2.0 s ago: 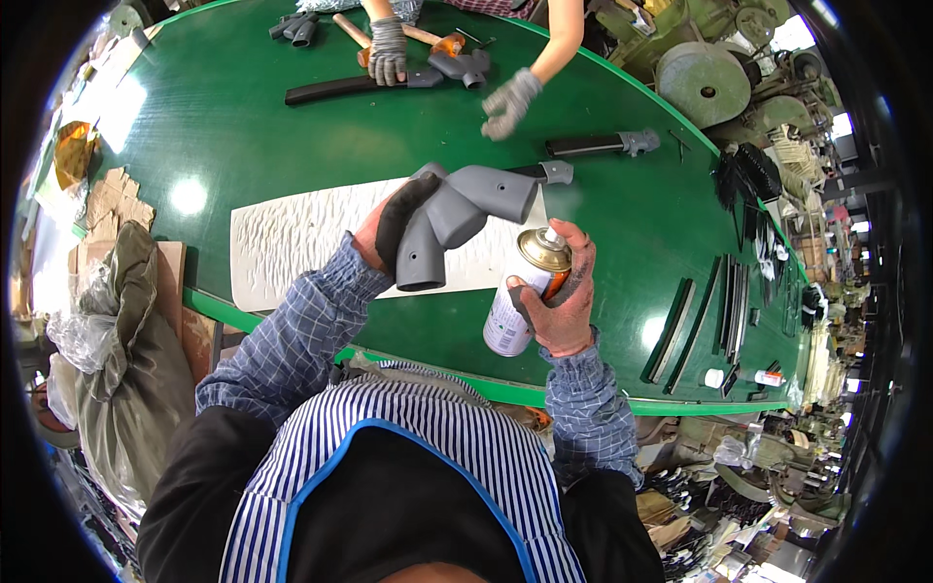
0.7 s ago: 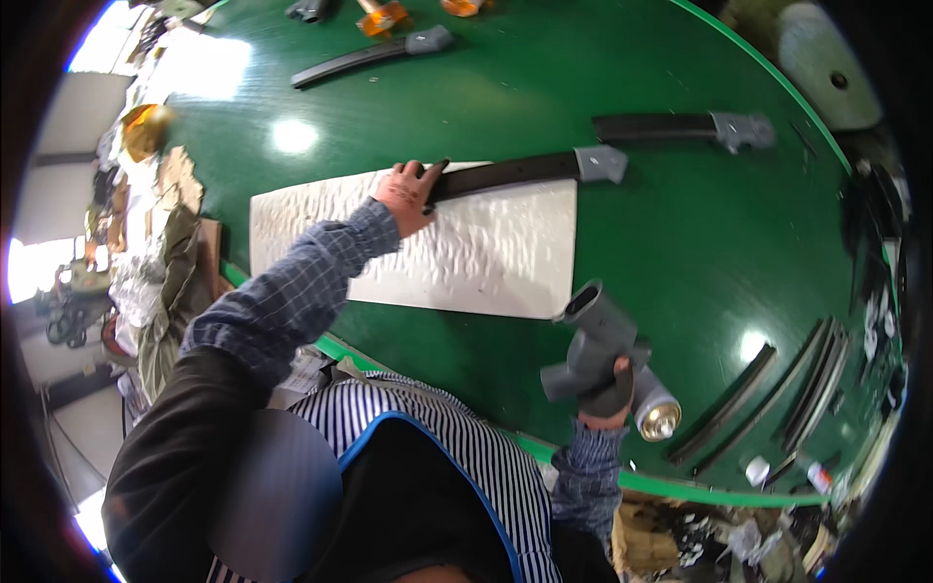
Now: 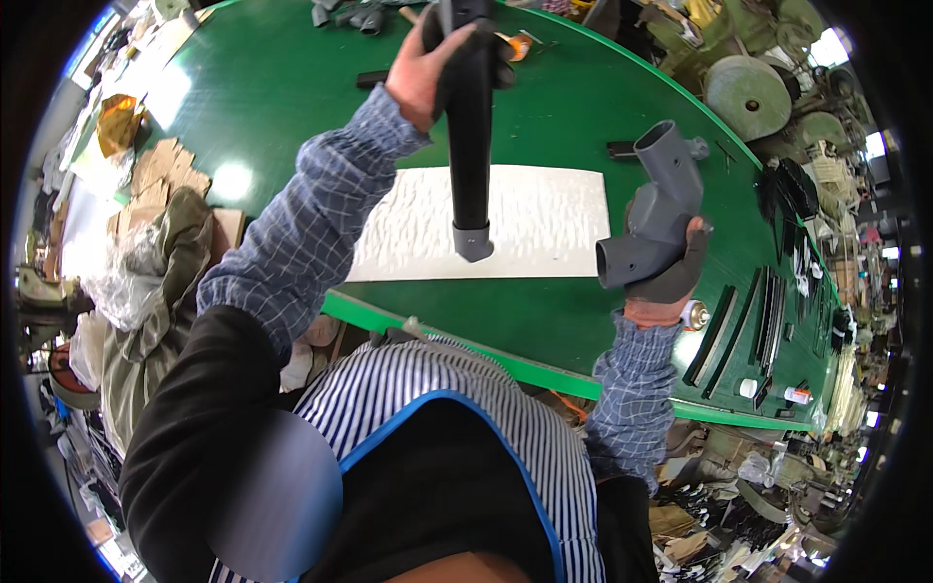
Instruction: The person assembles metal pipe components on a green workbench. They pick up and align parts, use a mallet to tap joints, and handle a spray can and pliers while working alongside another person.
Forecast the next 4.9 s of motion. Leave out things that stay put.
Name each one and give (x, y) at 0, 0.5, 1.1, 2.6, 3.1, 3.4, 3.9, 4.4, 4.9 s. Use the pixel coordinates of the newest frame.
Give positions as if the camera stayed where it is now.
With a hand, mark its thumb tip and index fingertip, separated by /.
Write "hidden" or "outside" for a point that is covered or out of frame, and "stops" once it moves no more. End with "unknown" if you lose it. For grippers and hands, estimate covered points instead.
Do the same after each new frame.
gray Y-shaped plastic connector: (659, 211) (524, 148) (481, 93) (281, 34) (315, 22) (418, 22) (469, 67) (504, 73) (642, 83)
long black tube with gray end cap: (469, 138) (363, 166) (375, 138) (309, 132) (349, 118) (377, 138) (312, 175) (336, 163) (457, 159)
long black tube with gray end cap: (376, 77) (376, 77) (376, 77) (438, 92) (502, 93) (522, 172) (499, 221) (515, 219) (505, 141)
left hand: (469, 31)/(481, 23) (454, 169)/(461, 135) (463, 199)/(477, 166) (253, 78)/(275, 74) (287, 27)/(322, 21) (374, 57)/(392, 45) (403, 128)/(406, 50) (425, 127)/(428, 52) (477, 161)/(512, 60)
right hand: (699, 224)/(677, 199) (556, 157)/(578, 121) (451, 88)/(492, 48) (414, 103)/(413, 75) (465, 67)/(463, 67) (495, 141)/(489, 125) (481, 195)/(486, 187) (524, 164)/(527, 87) (626, 107)/(641, 51)

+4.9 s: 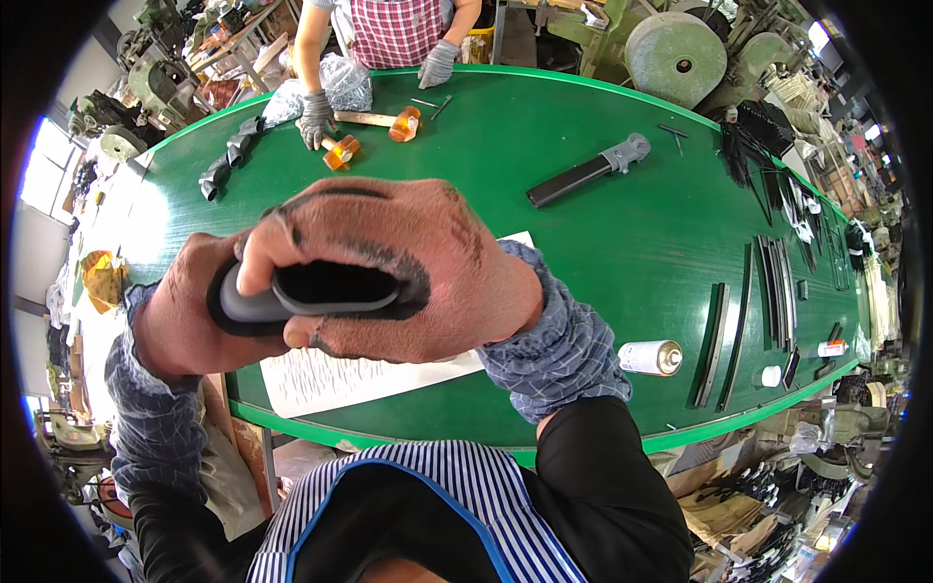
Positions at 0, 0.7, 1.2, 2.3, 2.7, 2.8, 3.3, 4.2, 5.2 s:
gray Y-shaped plastic connector: (313, 294) (557, 231) (527, 227) (309, 251) (573, 135) (579, 140) outside stops
long black tube with gray end cap: (280, 371) (424, 344) (433, 334) (481, 238) (489, 223) (468, 208) (498, 28) stops
long black tube with gray end cap: (360, 302) (247, 200) (263, 235) (236, 252) (446, 88) (481, 85) hidden hidden hidden
short black tube with gray hinge joint: (590, 171) (590, 171) (590, 171) (590, 171) (590, 171) (590, 171) (590, 171) (584, 152) (588, 145)
left hand: (293, 367)/(271, 266) (510, 352)/(505, 323) (513, 346)/(514, 315) (475, 325)/(490, 224) (449, 338)/(452, 289) (394, 351)/(391, 320) (355, 400)/(356, 391) (381, 450)/(376, 436) (475, 410)/(484, 397)
right hand: (308, 338)/(282, 265) (540, 292)/(598, 188) (480, 268)/(510, 168) (381, 318)/(384, 280) (551, 153)/(549, 156) (557, 144)/(553, 147) (514, 122)/(516, 126) (539, 168)/(550, 175) (683, 380)/(706, 377)

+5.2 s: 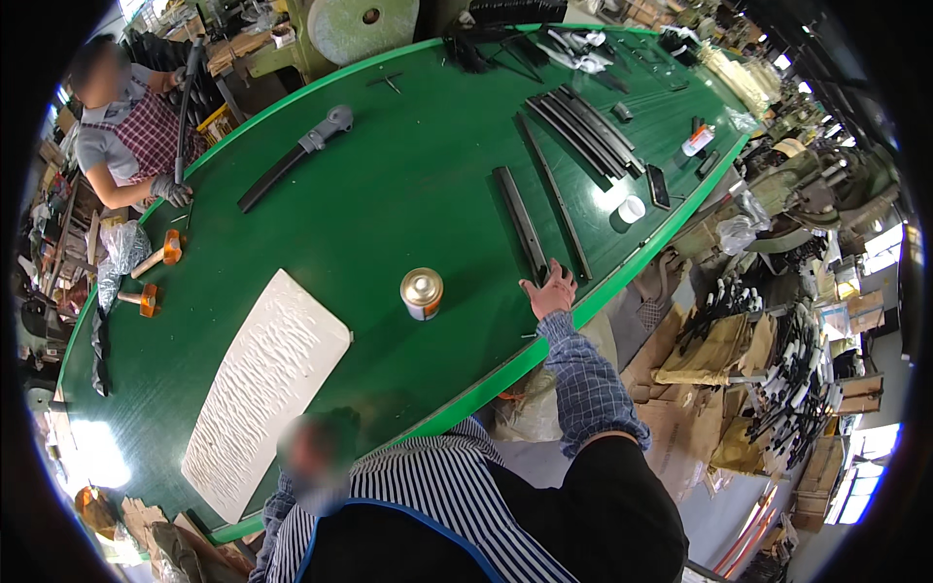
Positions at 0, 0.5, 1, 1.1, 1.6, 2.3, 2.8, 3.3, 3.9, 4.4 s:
left hand: (330, 435)/(331, 420) (381, 413)/(381, 400) (406, 429)/(401, 416) (406, 426)/(401, 415) (404, 419)/(393, 407) (233, 468)/(210, 464) (225, 448)/(200, 439) (221, 445)/(197, 433) (220, 446)/(196, 433) unknown
right hand: (527, 281)/(552, 261) (544, 256)/(540, 259) (504, 269)/(525, 235) (509, 269)/(525, 232) (522, 266)/(533, 229) (513, 380)/(529, 353) (379, 391)/(382, 370) stops

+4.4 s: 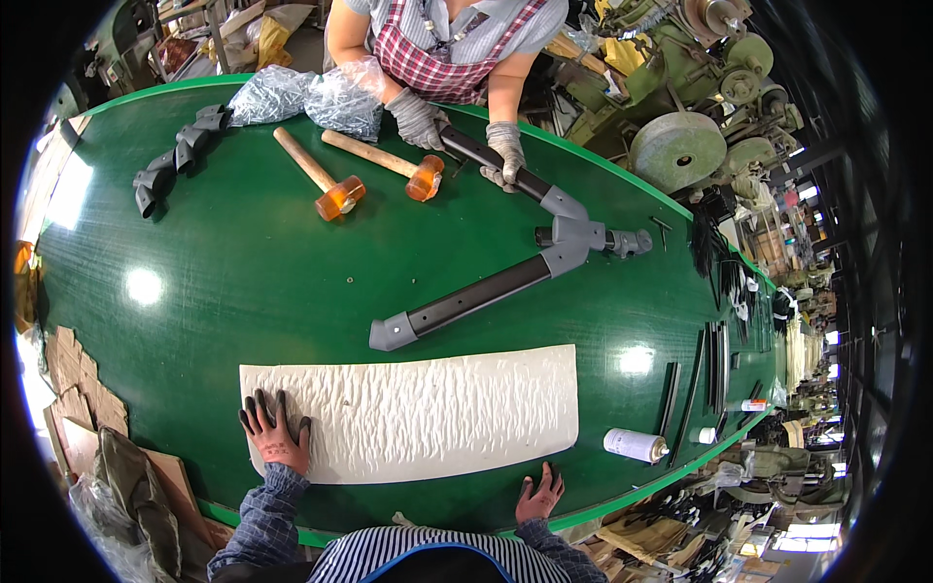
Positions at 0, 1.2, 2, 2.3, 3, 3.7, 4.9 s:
gray Y-shaped plastic connector: (573, 235) (573, 235) (573, 235) (573, 235) (573, 235) (573, 235) (475, 308)
long black tube with gray end cap: (466, 299) (466, 299) (466, 299) (466, 299) (466, 299) (466, 299) (387, 328)
right hand: (529, 479)/(546, 463) (528, 478)/(545, 462) (531, 476)/(547, 462) (534, 475)/(551, 461) (531, 476)/(547, 461) (534, 452)/(544, 443) (514, 462)/(507, 454)

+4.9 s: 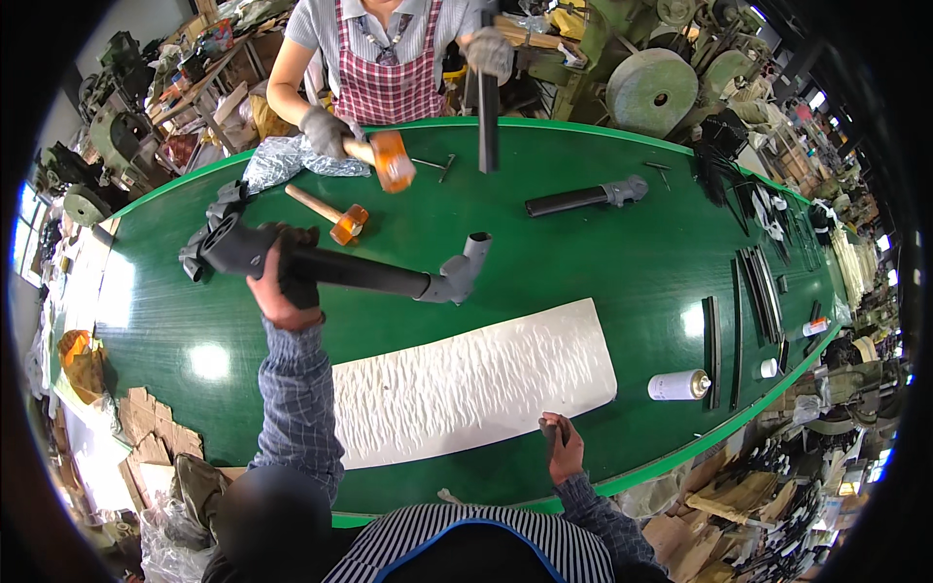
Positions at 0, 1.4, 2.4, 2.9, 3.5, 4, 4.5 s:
gray Y-shaped plastic connector: (458, 274) (579, 369) (581, 368) (583, 368) (576, 365) (600, 334) (620, 292)
long black tube with gray end cap: (338, 268) (464, 432) (466, 433) (466, 433) (459, 428) (463, 410) (560, 449)
left hand: (282, 238)/(279, 229) (405, 440)/(417, 440) (409, 441)/(419, 437) (410, 442)/(420, 437) (404, 439)/(418, 440) (401, 434)/(427, 436) (448, 449)/(466, 431)
right hand: (553, 423)/(546, 417) (547, 376)/(543, 382) (549, 377)/(544, 381) (549, 378)/(545, 382) (548, 375)/(542, 378) (560, 360)/(551, 344) (628, 425)/(614, 393)

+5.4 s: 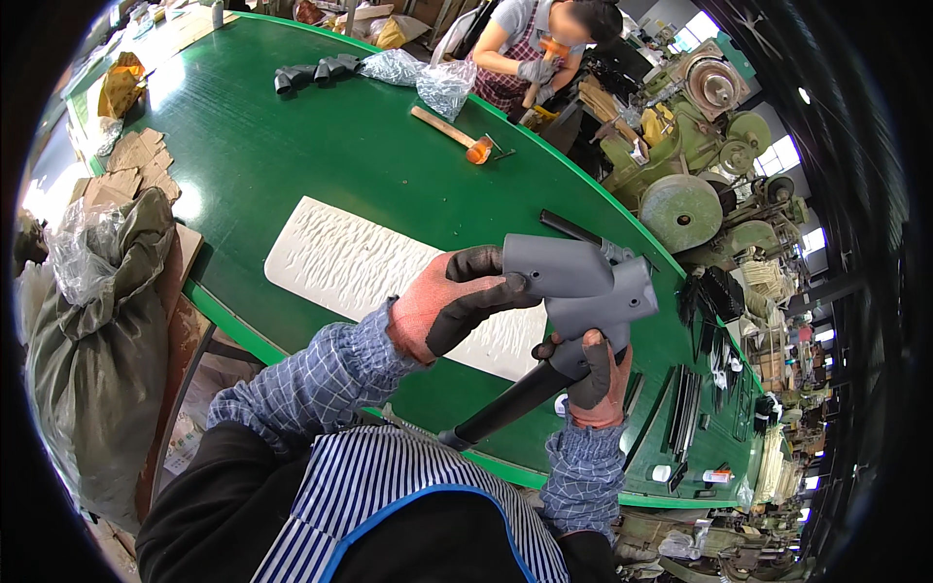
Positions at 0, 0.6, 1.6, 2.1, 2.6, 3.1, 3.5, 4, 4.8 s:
gray Y-shaped plastic connector: (590, 302) (549, 301) (505, 265) (496, 249) (500, 200) (529, 223) (520, 232) (496, 239) (510, 245)
long black tube with gray end cap: (506, 407) (493, 385) (473, 308) (466, 302) (463, 258) (434, 273) (400, 307) (398, 291) (403, 302)
left hand: (509, 280)/(527, 264) (485, 272)/(497, 263) (451, 246)/(463, 239) (436, 232)/(451, 230) (429, 217)/(435, 217) (453, 304)/(464, 300) (465, 307)/(477, 320) (435, 308)/(446, 317) (447, 311)/(453, 316)
right hand: (594, 332)/(576, 310) (548, 334)/(548, 310) (514, 286)/(509, 285) (501, 257)/(502, 258) (527, 194)/(503, 212) (526, 219)/(514, 213) (523, 239)/(510, 234) (500, 232)/(479, 232) (547, 237)/(506, 244)

